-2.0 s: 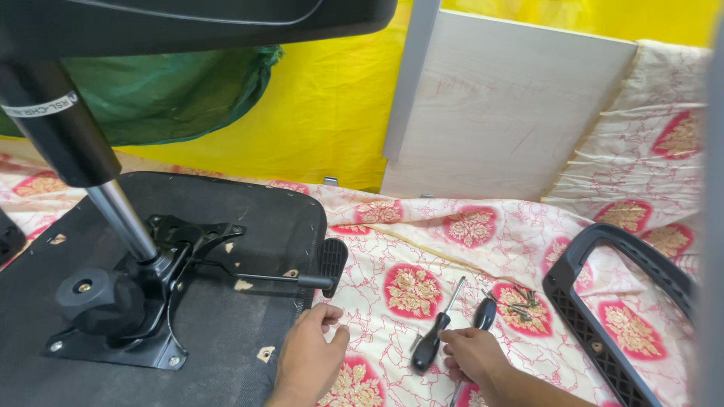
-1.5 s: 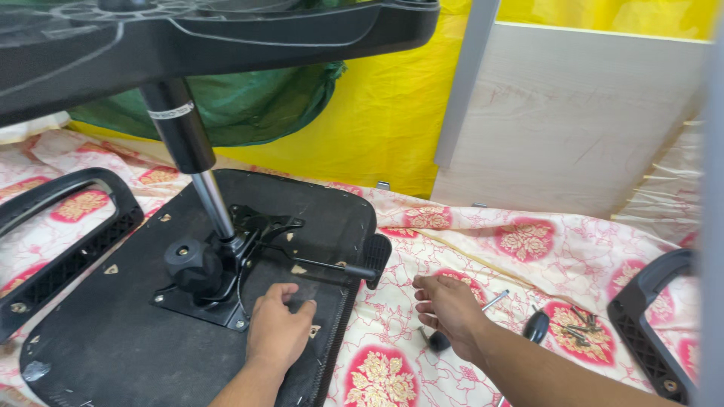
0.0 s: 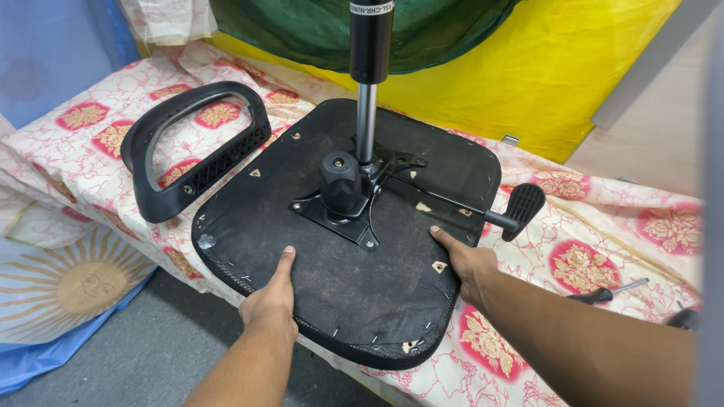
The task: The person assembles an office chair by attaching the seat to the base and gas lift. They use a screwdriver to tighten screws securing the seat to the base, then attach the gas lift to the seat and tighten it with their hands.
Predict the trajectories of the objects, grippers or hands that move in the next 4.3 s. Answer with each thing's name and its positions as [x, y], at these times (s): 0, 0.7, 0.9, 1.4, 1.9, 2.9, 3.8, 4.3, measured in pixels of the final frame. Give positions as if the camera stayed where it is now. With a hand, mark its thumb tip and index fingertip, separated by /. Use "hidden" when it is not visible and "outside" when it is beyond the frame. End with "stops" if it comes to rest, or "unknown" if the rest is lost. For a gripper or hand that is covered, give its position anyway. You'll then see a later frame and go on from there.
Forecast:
black office chair seat with gas lift and wheeled base: [362, 187] [359, 176] [360, 174] [358, 178] [354, 183] [407, 172] [402, 191] [417, 195]
left hand: [289, 249]/[257, 311] [263, 237]/[261, 290] [271, 238]/[258, 288] [266, 243]/[254, 286] [264, 250]/[252, 283] [274, 199]/[271, 215] [315, 161]/[309, 175] [332, 160]/[321, 176]
right hand: [433, 230]/[445, 252] [476, 211]/[451, 217] [483, 207]/[444, 217] [490, 179]/[449, 197] [460, 202]/[448, 215] [515, 252]/[495, 251] [460, 330]/[447, 316] [457, 332]/[443, 326]

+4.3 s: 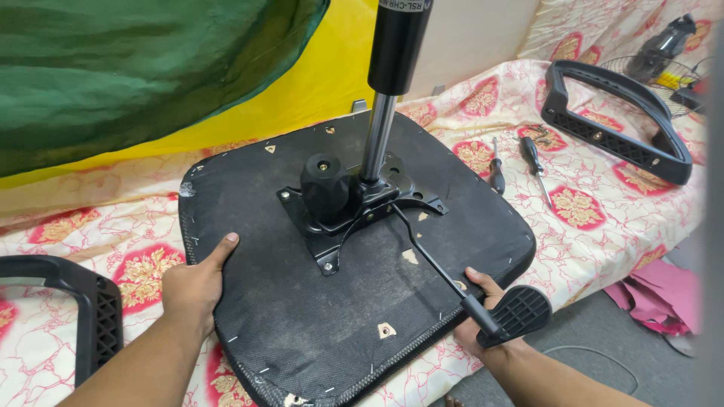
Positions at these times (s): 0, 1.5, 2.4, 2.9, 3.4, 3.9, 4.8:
black office chair seat with gas lift and wheeled base: [365, 200] [378, 188] [372, 195] stops
small silver screw: hidden hidden hidden hidden hidden [494, 148] [429, 210]
left hand: [235, 237]/[224, 266] [397, 184]/[380, 170] [474, 215]/[430, 229] [489, 203]/[464, 203] [485, 209]/[462, 206] [491, 213]/[468, 207] [425, 228]/[398, 224]
right hand: [468, 270]/[448, 276] [479, 250]/[479, 240] [520, 252]/[504, 254] [518, 179]/[517, 190] [503, 159]/[493, 160] [499, 149]/[492, 147] [432, 208]/[423, 205]

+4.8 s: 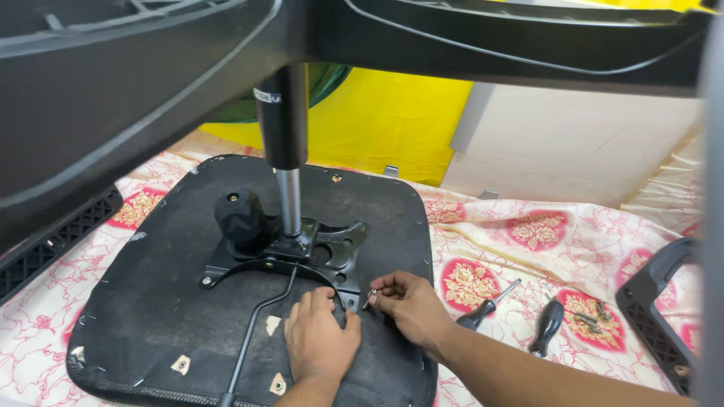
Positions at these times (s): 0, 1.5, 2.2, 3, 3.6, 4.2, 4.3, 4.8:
black-handled screwdriver: [488, 306] [488, 306] [488, 306] [487, 294] [393, 303] [398, 305] [399, 306] [404, 258]
small silver screw: [369, 300] [348, 296] [348, 296] [343, 298] [348, 309] [348, 309] [348, 309] [342, 296]
left hand: [350, 313]/[331, 293] [353, 313]/[348, 292] [353, 300]/[344, 303] [347, 305]/[339, 291] [334, 277]/[319, 291] [330, 285]/[321, 302] [329, 286]/[322, 302] [348, 299]/[341, 292]
right hand: [372, 299]/[372, 291] [347, 305]/[360, 299] [459, 287]/[466, 296] [445, 269]/[454, 253] [343, 278]/[358, 286] [350, 288]/[362, 290] [350, 290]/[359, 294] [377, 209]/[380, 218]

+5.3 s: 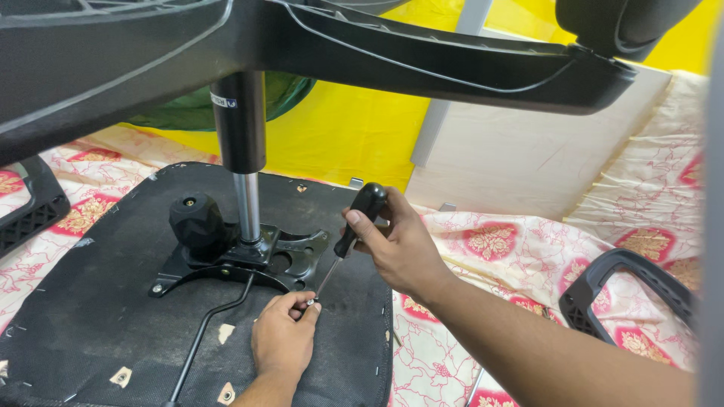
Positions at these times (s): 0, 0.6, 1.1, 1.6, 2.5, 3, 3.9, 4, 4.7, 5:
black-handled screwdriver: [344, 244] [310, 247] [302, 253] [303, 253] [316, 254] [316, 256] [299, 259] [298, 259] [307, 253] [320, 244]
right hand: [351, 214]/[357, 201] [317, 232]/[325, 179] [307, 226]/[296, 204] [317, 231]/[284, 188] [322, 239]/[298, 194] [311, 243]/[310, 193] [298, 246]/[275, 194] [295, 248]/[275, 197] [310, 232]/[295, 183] [338, 217]/[324, 180]

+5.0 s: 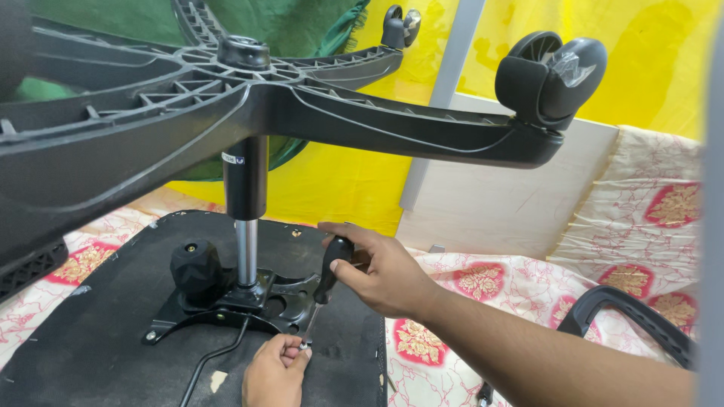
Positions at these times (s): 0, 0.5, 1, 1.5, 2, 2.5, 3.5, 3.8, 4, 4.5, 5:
black-handled screwdriver: [324, 291] [312, 298] [307, 300] [306, 300] [311, 295] [312, 294] [313, 303] [320, 300] [317, 302] stops
left hand: [307, 354]/[301, 346] [310, 347]/[305, 342] [310, 346]/[305, 342] [307, 347]/[302, 343] [306, 346]/[301, 339] [309, 352]/[305, 339] [309, 352]/[308, 335] [313, 349]/[309, 339] [313, 349]/[310, 332] [313, 346]/[310, 339] [311, 348]/[311, 333]
right hand: [336, 265]/[323, 231] [329, 280]/[295, 251] [304, 290]/[277, 233] [301, 291]/[281, 237] [312, 265]/[301, 219] [310, 268]/[290, 239] [303, 289]/[290, 246] [319, 274]/[300, 232] [308, 286]/[298, 250] [311, 287]/[297, 250] [316, 280]/[291, 241]

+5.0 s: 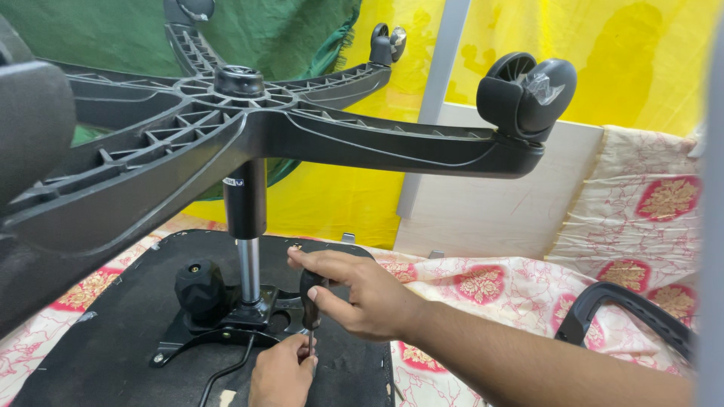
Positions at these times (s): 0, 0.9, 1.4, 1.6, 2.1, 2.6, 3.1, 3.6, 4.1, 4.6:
black-handled screwdriver: [311, 315] [318, 311] [314, 315] [308, 313] [309, 310] [307, 311] [295, 313] [295, 308] [298, 307] [293, 305]
left hand: [313, 360]/[312, 345] [312, 362]/[310, 347] [312, 361]/[313, 347] [315, 358]/[314, 344] [297, 355]/[303, 328] [301, 328]/[308, 309] [317, 299]/[296, 276] [311, 298]/[303, 281] [321, 305]/[299, 276] [305, 304]/[294, 289]
right hand: [313, 292]/[287, 255] [312, 295]/[304, 256] [303, 296]/[295, 262] [305, 289]/[286, 246] [307, 289]/[294, 244] [295, 291]/[290, 255] [281, 295]/[275, 262] [295, 279]/[278, 248] [279, 292]/[284, 260] [296, 275]/[273, 242]

